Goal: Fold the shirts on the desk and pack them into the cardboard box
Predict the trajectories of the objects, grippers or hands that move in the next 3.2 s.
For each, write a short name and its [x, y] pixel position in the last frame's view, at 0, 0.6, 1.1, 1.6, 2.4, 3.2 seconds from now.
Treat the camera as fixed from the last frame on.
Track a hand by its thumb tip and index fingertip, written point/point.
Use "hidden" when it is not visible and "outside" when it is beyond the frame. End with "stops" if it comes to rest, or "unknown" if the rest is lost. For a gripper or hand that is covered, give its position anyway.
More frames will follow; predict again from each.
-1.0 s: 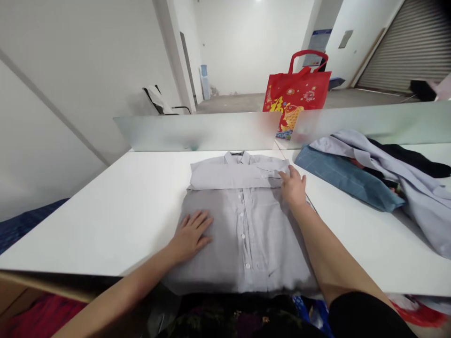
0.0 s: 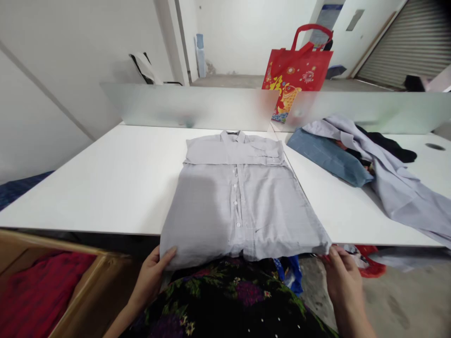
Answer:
left hand: [176, 247]/[175, 240] [168, 248]/[165, 242] [184, 236]/[189, 224] [185, 237]/[190, 223] [184, 234]/[186, 223] [170, 244]/[163, 240]

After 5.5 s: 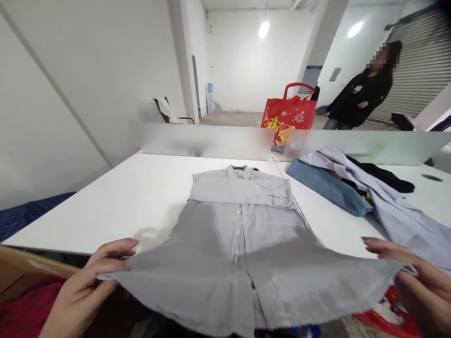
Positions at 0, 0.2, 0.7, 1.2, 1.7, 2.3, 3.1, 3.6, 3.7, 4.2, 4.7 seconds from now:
gray button-up shirt: [243, 242] [241, 207] [240, 200] [240, 201] [239, 198] [239, 192] [239, 201] [239, 201] [239, 204] [241, 202] [212, 196]
left hand: [119, 273]/[124, 270] [156, 198]/[156, 197] [199, 171]/[194, 174] [199, 171]/[195, 175] [197, 173]/[193, 173] [189, 206]/[181, 214] [183, 218]/[172, 224] [186, 200]/[182, 203] [191, 196]/[191, 194] [241, 198]/[240, 189] [192, 176]/[199, 187]
right hand: [388, 255]/[380, 256] [332, 192]/[331, 192] [282, 174]/[285, 177] [281, 177]/[283, 180] [281, 177]/[282, 180] [300, 213]/[302, 219] [302, 217]/[310, 228] [295, 200]/[298, 205] [294, 199]/[298, 206] [283, 193]/[282, 193] [193, 191]/[196, 188]

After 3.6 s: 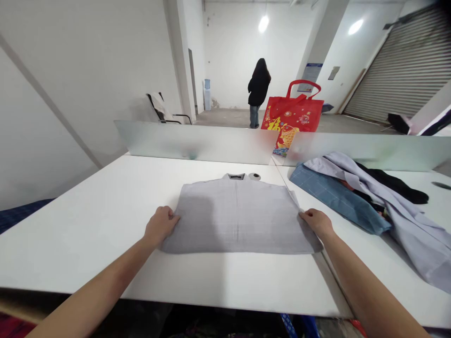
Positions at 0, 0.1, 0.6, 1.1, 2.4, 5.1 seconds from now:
gray button-up shirt: [237, 215] [237, 216] [240, 216] [206, 211] [208, 213] outside
left hand: [177, 214]/[172, 218] [182, 211]/[183, 208] [240, 212]/[239, 200] [183, 188]/[191, 200] [191, 249]/[189, 253] outside
right hand: [300, 213]/[303, 219] [299, 212]/[304, 220] [289, 209]/[288, 207] [184, 207]/[187, 202] [214, 225]/[212, 220] outside

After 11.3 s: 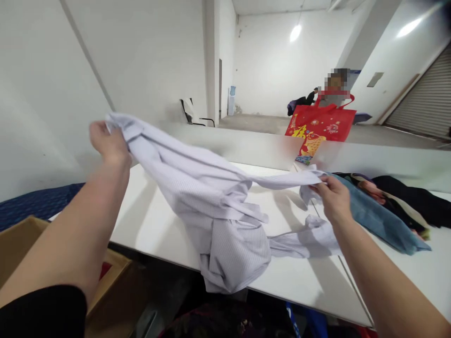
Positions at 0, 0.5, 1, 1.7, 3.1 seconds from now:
lavender striped shirt: [225, 216] [229, 230] [233, 216] [232, 226] [236, 222]

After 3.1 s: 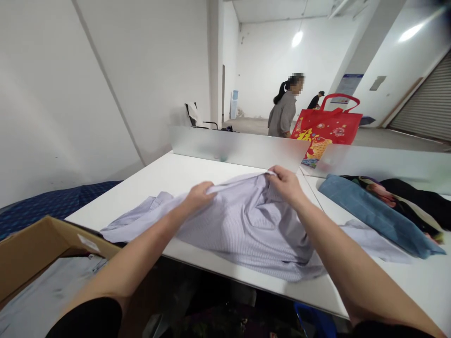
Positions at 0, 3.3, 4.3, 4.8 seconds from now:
left hand: [215, 194]/[215, 192] [220, 151]/[217, 137] [232, 278]/[239, 255] [260, 288]/[266, 265]
right hand: [264, 174]/[264, 177] [295, 150]/[300, 145] [271, 281]/[269, 275] [272, 288]/[265, 287]

